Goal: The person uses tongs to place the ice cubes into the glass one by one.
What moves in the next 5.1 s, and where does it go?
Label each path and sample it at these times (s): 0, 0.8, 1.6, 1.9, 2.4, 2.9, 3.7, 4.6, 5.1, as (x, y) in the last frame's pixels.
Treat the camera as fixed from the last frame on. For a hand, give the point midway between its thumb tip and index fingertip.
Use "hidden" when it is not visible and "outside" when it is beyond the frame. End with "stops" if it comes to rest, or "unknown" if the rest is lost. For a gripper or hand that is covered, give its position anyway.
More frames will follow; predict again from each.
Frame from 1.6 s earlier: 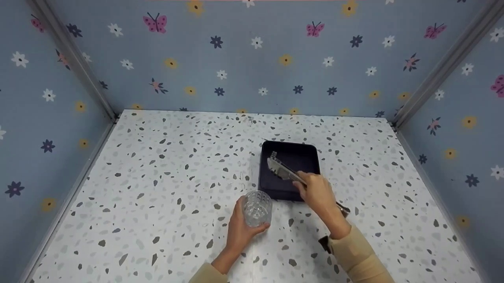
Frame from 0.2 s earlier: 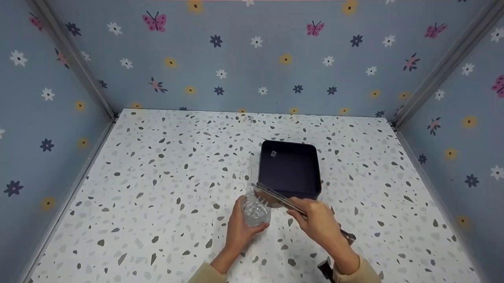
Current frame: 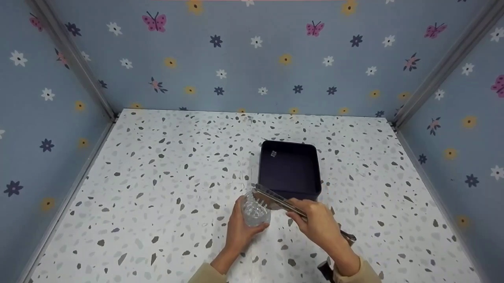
metal tongs: (301, 212) (304, 208) (309, 194) (311, 190) (311, 181) (309, 176) (304, 169) (300, 167) (300, 165)
right hand: (281, 204) (286, 199) (294, 185) (296, 181) (298, 171) (295, 166) (290, 160) (286, 159) (284, 157)

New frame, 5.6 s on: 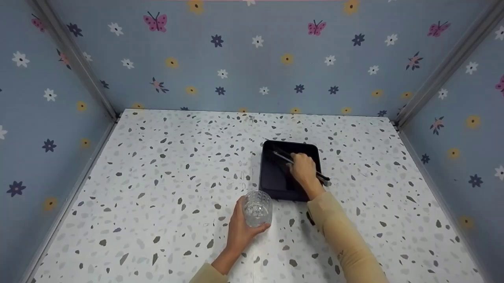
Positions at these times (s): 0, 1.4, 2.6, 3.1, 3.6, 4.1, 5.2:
metal tongs: (301, 165) (300, 166) (304, 172) (303, 181) (305, 194) (305, 207) (304, 210)
clear ice cube: (276, 153) (276, 152) (272, 153) (268, 161) (265, 172) (261, 185) hidden
right hand: (284, 157) (285, 158) (287, 162) (286, 171) (286, 184) (285, 196) (285, 199)

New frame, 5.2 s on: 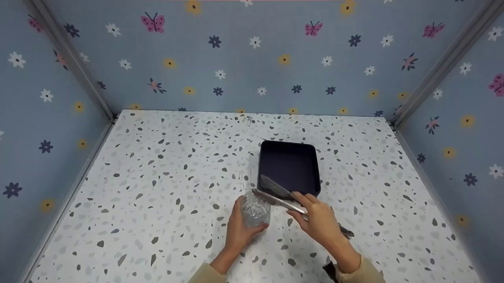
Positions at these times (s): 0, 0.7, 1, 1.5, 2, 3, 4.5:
metal tongs: (302, 209) (313, 202) (321, 197) (333, 192) (341, 191) (342, 197) (339, 198)
right hand: (284, 198) (300, 189) (308, 185) (322, 180) (331, 180) (333, 186) (330, 186)

